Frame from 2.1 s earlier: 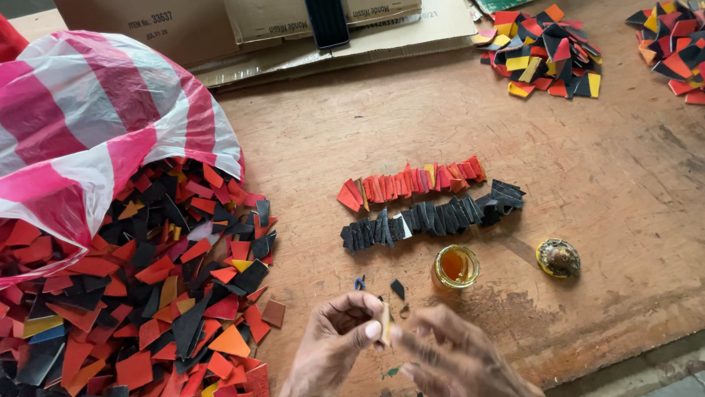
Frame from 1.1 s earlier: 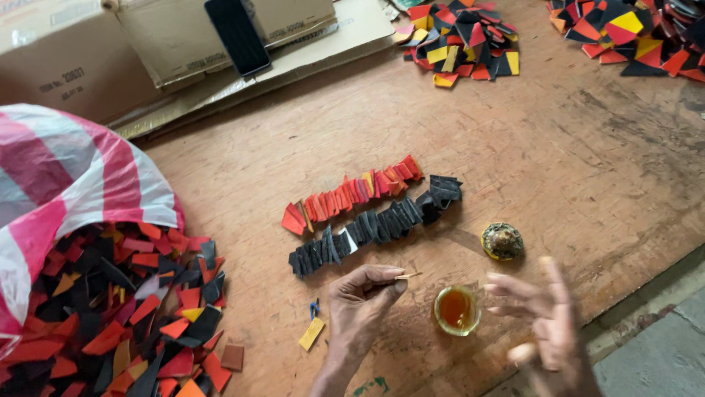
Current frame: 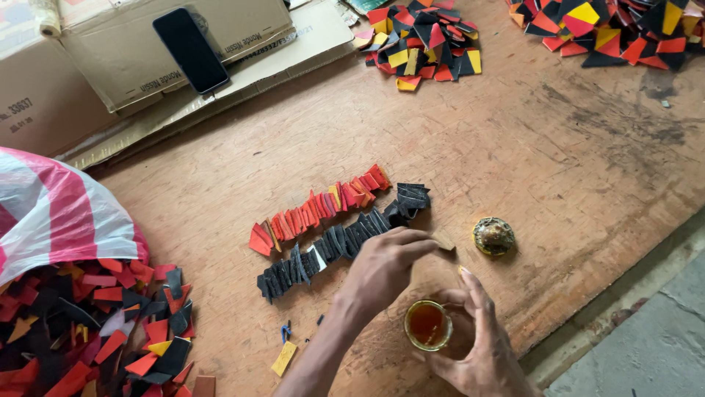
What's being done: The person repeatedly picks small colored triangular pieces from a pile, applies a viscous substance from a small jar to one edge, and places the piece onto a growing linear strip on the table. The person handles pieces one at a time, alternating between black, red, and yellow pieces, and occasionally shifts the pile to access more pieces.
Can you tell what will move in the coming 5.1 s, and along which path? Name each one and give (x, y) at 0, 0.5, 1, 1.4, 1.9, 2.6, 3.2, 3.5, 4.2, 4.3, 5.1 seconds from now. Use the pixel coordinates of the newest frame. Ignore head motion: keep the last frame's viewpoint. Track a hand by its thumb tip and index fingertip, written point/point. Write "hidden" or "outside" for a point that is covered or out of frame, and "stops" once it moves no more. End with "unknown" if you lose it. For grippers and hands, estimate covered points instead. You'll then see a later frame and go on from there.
small glass glue jar: (426, 325) (461, 300) (469, 300) stops
yellow rectangular piece: (284, 358) (306, 348) (350, 350) hidden hidden (403, 331) (396, 321) (394, 318) (399, 339) (399, 344) (389, 346)
black triangular scrap: (331, 353) (331, 353) (380, 351) (370, 354) hidden hidden hidden hidden hidden hidden hidden
small blue scrap: (285, 331) (285, 331) (360, 336) hidden hidden hidden hidden hidden hidden hidden hidden
left hand: (415, 246)/(439, 241) (315, 358)/(300, 326) (344, 365)/(352, 331) (346, 329)/(346, 324) (483, 382)/(472, 379) (401, 335)/(399, 311) (393, 328)/(386, 295) (385, 323)/(382, 312) (387, 348)/(389, 328) (388, 354)/(391, 331) (377, 357)/(380, 329)
right hand: (420, 353)/(472, 271) (454, 326)/(510, 246) (460, 331)/(514, 246) (473, 345)/(533, 250) (492, 353)/(541, 261) (465, 332)/(458, 304) (495, 359)/(486, 317) (499, 362)/(494, 328) outside/(416, 332) outside/(412, 331) outside/(384, 386)

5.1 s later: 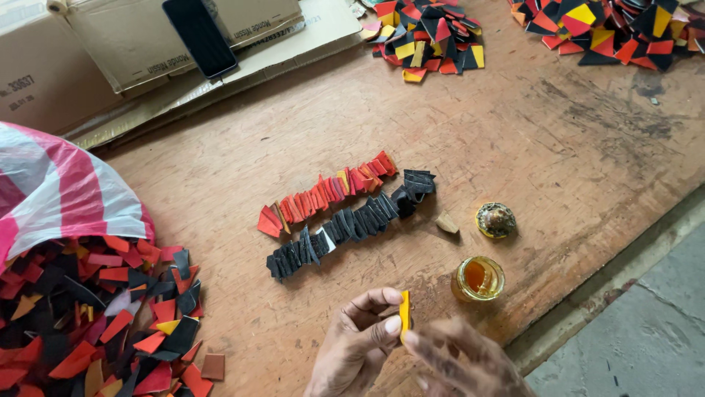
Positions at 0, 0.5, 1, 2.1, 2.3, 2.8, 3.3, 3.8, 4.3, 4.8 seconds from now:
yellow rectangular piece: (405, 313) (416, 272) (451, 219) (435, 233) stops
bunch of red and black pieces: hidden hidden hidden outside outside outside outside outside (235, 383) (270, 378)
orange triangular piece: hidden hidden hidden outside outside outside outside outside (181, 331) (233, 331)
yellow tapered piece: hidden hidden hidden hidden hidden outside outside outside (269, 364) (317, 360)
left hand: (395, 323)/(396, 299) (411, 282)/(415, 280) (448, 236)/(458, 226) outside/(232, 391) outside outside/(120, 394) outside outside (250, 373)/(211, 346) (287, 337)/(250, 309)
right hand: (412, 376)/(405, 345) (486, 332)/(506, 280) (512, 315)/(533, 269) (314, 387)/(313, 307) (288, 390)/(286, 307) (272, 394)/(268, 315) (270, 390)/(265, 314) (271, 393)/(264, 316) (322, 369)/(324, 294) (355, 376)/(362, 305)

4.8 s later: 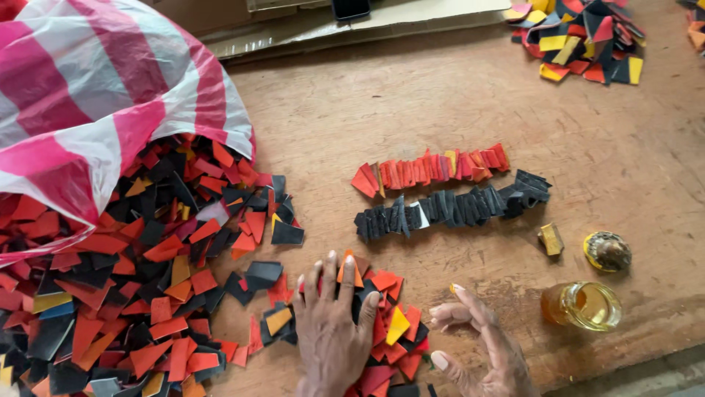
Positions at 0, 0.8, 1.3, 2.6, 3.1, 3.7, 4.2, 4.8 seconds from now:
bunch of red and black pieces: (358, 325) (405, 321) stops
orange triangular piece: (350, 270) (370, 264) (469, 297) (506, 328) (507, 348) (577, 251) (565, 239) (561, 236)
yellow tapered piece: (397, 325) (413, 333) stops
left hand: (378, 293)/(346, 256) (364, 278)/(350, 267) (449, 299)/(448, 280) (482, 322)/(487, 298) (489, 340)/(494, 311) (550, 263)/(571, 263) (540, 265)/(562, 254) (434, 301)/(435, 298)
right hand: (438, 354)/(463, 287) (576, 351)/(583, 299) (587, 359)/(599, 322) (500, 385)/(529, 349) (510, 363)/(526, 320) (495, 393)/(508, 384) (497, 394)/(499, 386) (621, 376)/(679, 314)

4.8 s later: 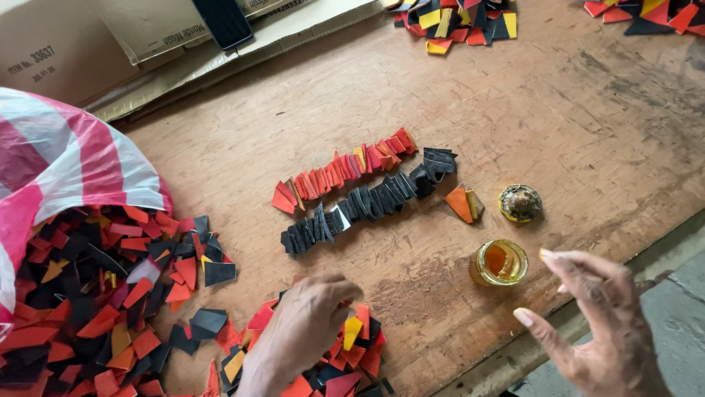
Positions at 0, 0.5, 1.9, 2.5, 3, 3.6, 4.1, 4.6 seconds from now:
yellow tapered piece: (351, 331) (332, 328) (408, 314) (409, 316) (454, 226) (456, 213) stops
small red piece: (345, 303) (345, 303) (345, 303) (345, 303) (345, 303) (345, 303) (345, 303) (327, 295)
left hand: (351, 305)/(353, 302) (345, 339)/(329, 319) (397, 314)/(401, 298) (400, 317)/(403, 297) (438, 238)/(449, 232) (436, 229)/(454, 220) (333, 273)/(343, 257) (326, 296)/(325, 282)
right hand: (528, 326)/(554, 257) (491, 311)/(491, 263) (430, 355)/(427, 310) (427, 349)/(418, 309) (534, 315)/(553, 268) (526, 319)/(531, 269) (489, 309)/(491, 271) (534, 326)/(532, 290)

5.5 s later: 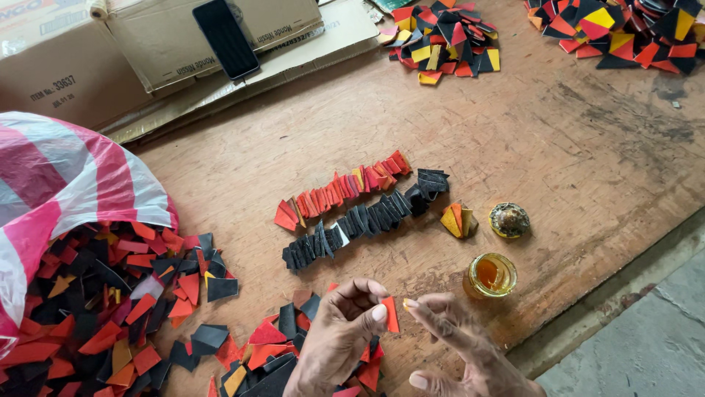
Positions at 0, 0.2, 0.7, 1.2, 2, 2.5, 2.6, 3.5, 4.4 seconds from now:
small red piece: (390, 314) (396, 322) (391, 309) (429, 233) (449, 222) stops
red tapered piece: (356, 347) (356, 347) (356, 347) (356, 347) (356, 347) (357, 341) (357, 330) (383, 314) (394, 308)
left hand: (383, 309)/(384, 295) (387, 312)/(388, 301) (383, 304)/(383, 290) (420, 248)/(423, 243) (391, 250)/(399, 239) (362, 353)/(366, 318) (361, 355)/(360, 322) (374, 316)/(374, 301) (384, 311)/(385, 291)
right hand: (415, 382)/(414, 307) (412, 377)/(410, 306) (408, 385)/(394, 350) (487, 363)/(484, 324) (502, 316)/(494, 269) (500, 307)/(494, 275) (511, 310)/(505, 272) (448, 380)/(449, 308) (409, 389)/(397, 357)

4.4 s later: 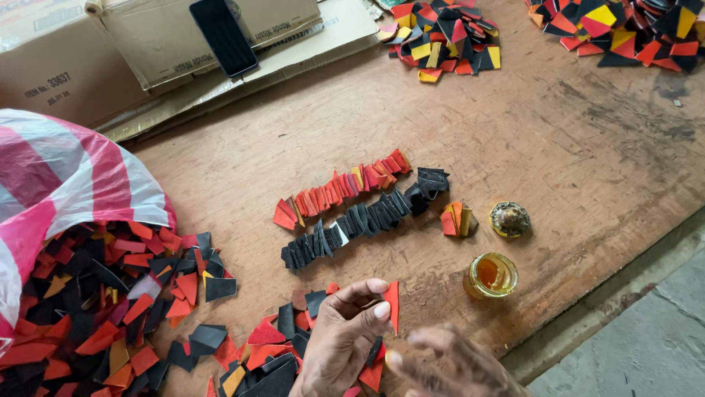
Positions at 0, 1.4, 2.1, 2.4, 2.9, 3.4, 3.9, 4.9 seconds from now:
red tapered piece: (392, 305) (441, 222) stops
red four-sided piece: (342, 286) (342, 286) (337, 300) (330, 282) (386, 311) (394, 295) (386, 294) (378, 315)
left hand: (382, 308)/(383, 289) (432, 247)/(437, 238) (332, 295)/(331, 283) (323, 285)/(327, 274) (373, 314)/(374, 302) (377, 296)/(375, 278) (379, 295)/(382, 284) (367, 316)/(359, 304)
right hand: (407, 387)/(395, 355) (502, 337)/(498, 295) (489, 318)/(487, 277) (508, 323)/(510, 280) (423, 351)/(458, 267) (405, 303)/(417, 251) (407, 300)/(426, 252) (391, 305)/(387, 264)

